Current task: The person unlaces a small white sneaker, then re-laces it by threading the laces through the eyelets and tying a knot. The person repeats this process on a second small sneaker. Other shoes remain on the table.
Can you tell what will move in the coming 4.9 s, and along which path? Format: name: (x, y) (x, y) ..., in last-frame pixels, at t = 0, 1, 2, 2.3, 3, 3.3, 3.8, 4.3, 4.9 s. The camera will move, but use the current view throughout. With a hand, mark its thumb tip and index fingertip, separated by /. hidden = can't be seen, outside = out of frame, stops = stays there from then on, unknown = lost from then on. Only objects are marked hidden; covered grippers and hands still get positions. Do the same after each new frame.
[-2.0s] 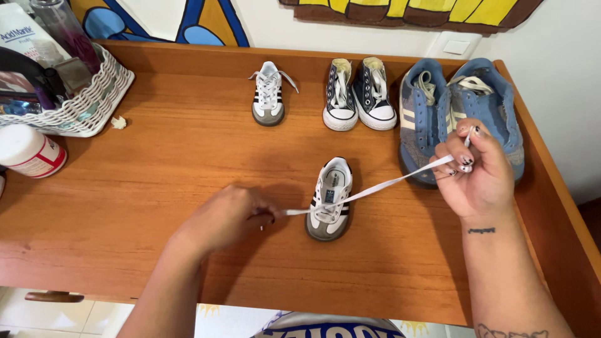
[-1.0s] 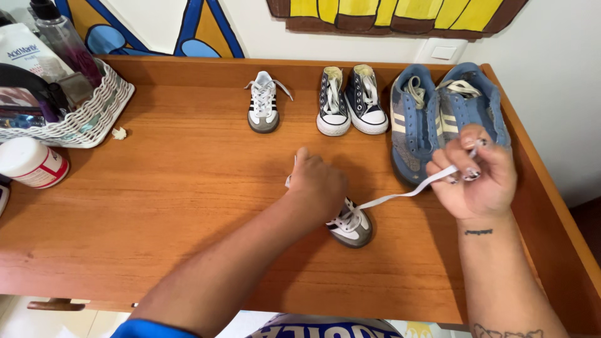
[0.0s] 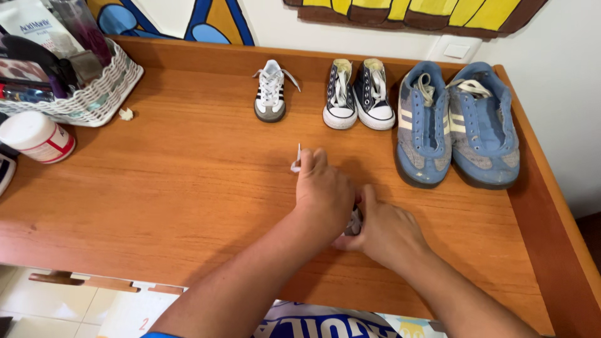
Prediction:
small white sneaker with black stripes: (351, 216) (336, 195) (337, 174) (340, 181) (342, 183) (341, 184) (343, 187) (350, 192) (346, 194)
white shoelace: (354, 219) (342, 198) (376, 200) (357, 184) (359, 188) (356, 195) (356, 199) (361, 208) (360, 212)
left hand: (331, 215)/(330, 195) (321, 188)/(321, 183) (335, 178)/(333, 182) (346, 188)/(344, 183) (350, 194)/(345, 181) (346, 187)/(342, 197) (341, 187)/(334, 175) (352, 203)/(346, 175) (352, 200)/(346, 178)
right hand: (332, 247)/(364, 202) (338, 230)/(354, 180) (445, 244)/(438, 248) (366, 187)/(366, 183) (357, 201)/(367, 201) (355, 196)/(367, 193) (351, 198)/(359, 187) (366, 199)/(364, 199) (364, 201)/(362, 193)

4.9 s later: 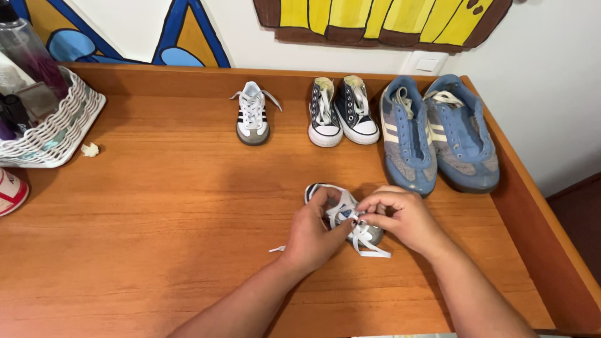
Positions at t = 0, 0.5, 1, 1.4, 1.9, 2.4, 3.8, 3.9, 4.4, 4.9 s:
small white sneaker with black stripes: (346, 214) (350, 221) (339, 223) (340, 225) (332, 218) stops
white shoelace: (359, 230) (376, 205) (373, 213) (339, 223) (362, 211) (344, 225) (335, 227) stops
left hand: (352, 220)/(344, 197) (350, 221)/(345, 201) (340, 226)/(336, 202) (341, 237)/(325, 179) (334, 236)/(327, 201) (328, 228)/(328, 209) (324, 218)/(321, 192) (323, 217)/(320, 193) (324, 214)/(316, 193) (328, 213)/(322, 195)
right hand: (362, 219)/(359, 211) (435, 158)/(431, 157) (446, 155)/(445, 155) (326, 217)/(333, 200) (428, 134)/(409, 142) (349, 223)/(347, 212) (343, 236)/(344, 231) (340, 234)/(342, 228) (343, 230)/(341, 220) (336, 231)/(339, 224)

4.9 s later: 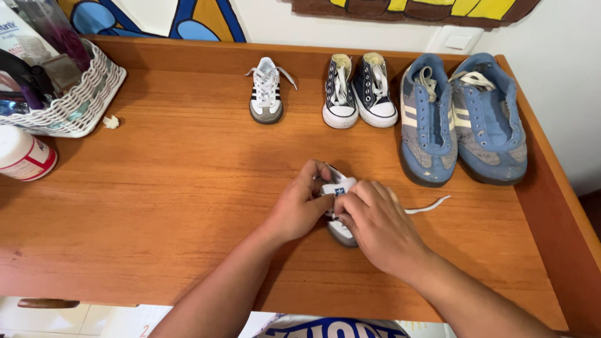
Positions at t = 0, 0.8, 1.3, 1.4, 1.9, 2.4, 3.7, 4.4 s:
small white sneaker with black stripes: (339, 205) (348, 202) (352, 199) (354, 205) (353, 206) (347, 210) (350, 208) (350, 204)
white shoelace: (336, 212) (343, 212) (351, 208) (352, 211) (342, 216) (347, 220) (349, 217) (357, 211)
left hand: (333, 198)/(328, 179) (319, 211)/(320, 206) (315, 203)/(314, 208) (301, 206)/(300, 212) (277, 229)/(270, 220) (337, 211)/(328, 209) (330, 216)/(329, 197) (255, 192)/(255, 208)
right hand: (339, 217)/(342, 209) (362, 222)/(373, 213) (382, 216)/(376, 195) (388, 215)/(382, 201) (380, 223)/(382, 214) (361, 221)/(373, 217) (369, 212)/(377, 210) (555, 179)/(530, 205)

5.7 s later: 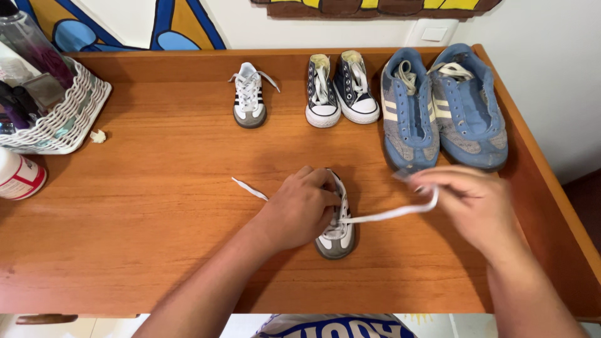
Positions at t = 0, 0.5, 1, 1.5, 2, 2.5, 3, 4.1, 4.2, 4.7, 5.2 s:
white shoelace: (366, 218) (361, 228) (360, 231) (352, 232) (326, 208) (302, 194) (312, 205) (287, 215) (282, 212) (309, 213) (313, 212)
left hand: (331, 211)/(338, 205) (335, 217)/(339, 209) (332, 220)/(338, 215) (334, 207)/(336, 202) (298, 158)/(304, 161) (228, 122)/(237, 124) (263, 138)/(251, 120) (201, 207)/(213, 198) (197, 195)/(201, 189) (304, 219)/(307, 212) (311, 217)/(309, 213)
right hand: (420, 192)/(414, 180) (361, 219)/(371, 212) (351, 220)/(352, 206) (347, 207)/(344, 191) (355, 215)/(342, 193) (345, 223)/(341, 196) (345, 224)/(341, 197) (330, 213)/(325, 210) stops

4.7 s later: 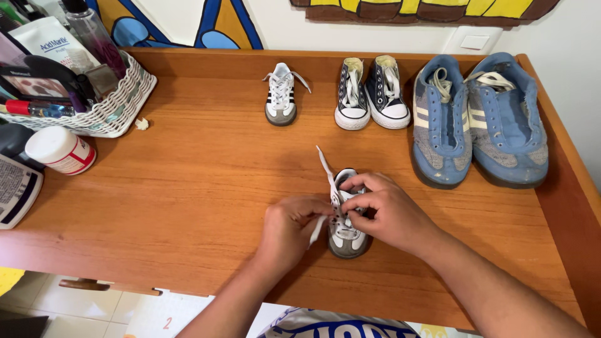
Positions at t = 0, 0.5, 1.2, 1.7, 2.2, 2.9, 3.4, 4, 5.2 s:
white shoelace: (331, 212) (334, 212) (336, 211) (335, 214) (334, 214) (365, 198) (373, 196) (367, 194) (359, 212)
left hand: (324, 218)/(328, 211) (332, 216)/(331, 212) (326, 220)/(332, 211) (330, 223)/(329, 216) (341, 227)/(333, 197) (335, 226)/(338, 197) (354, 235)/(342, 196) (344, 198)/(341, 169) (349, 198)/(355, 201)
right hand: (351, 218)/(343, 211) (349, 218)/(343, 210) (349, 217)/(345, 210) (347, 219)/(343, 210) (347, 214)/(347, 209) (418, 154)/(408, 154) (470, 130)/(463, 128) (432, 173)/(420, 164) (373, 213)/(377, 205)

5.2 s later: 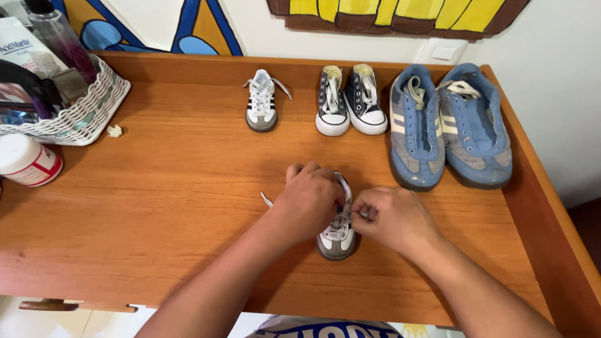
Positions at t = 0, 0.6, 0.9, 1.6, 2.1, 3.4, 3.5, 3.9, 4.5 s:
white shoelace: (342, 218) (340, 220) (344, 222) (327, 197) (322, 195) (312, 223) (313, 226) (315, 226) (320, 225)
left hand: (332, 205)/(338, 207) (337, 219)/(340, 211) (342, 211)/(345, 201) (290, 159)/(292, 156) (279, 160)/(276, 147) (284, 202)/(291, 193) (297, 213)/(303, 203) (307, 213)/(312, 204) (316, 214)/(316, 207)
right hand: (355, 219)/(359, 210) (348, 215)/(362, 209) (346, 212)/(352, 199) (348, 207)/(346, 206) (343, 209)/(342, 209) (338, 216)/(333, 210) stops

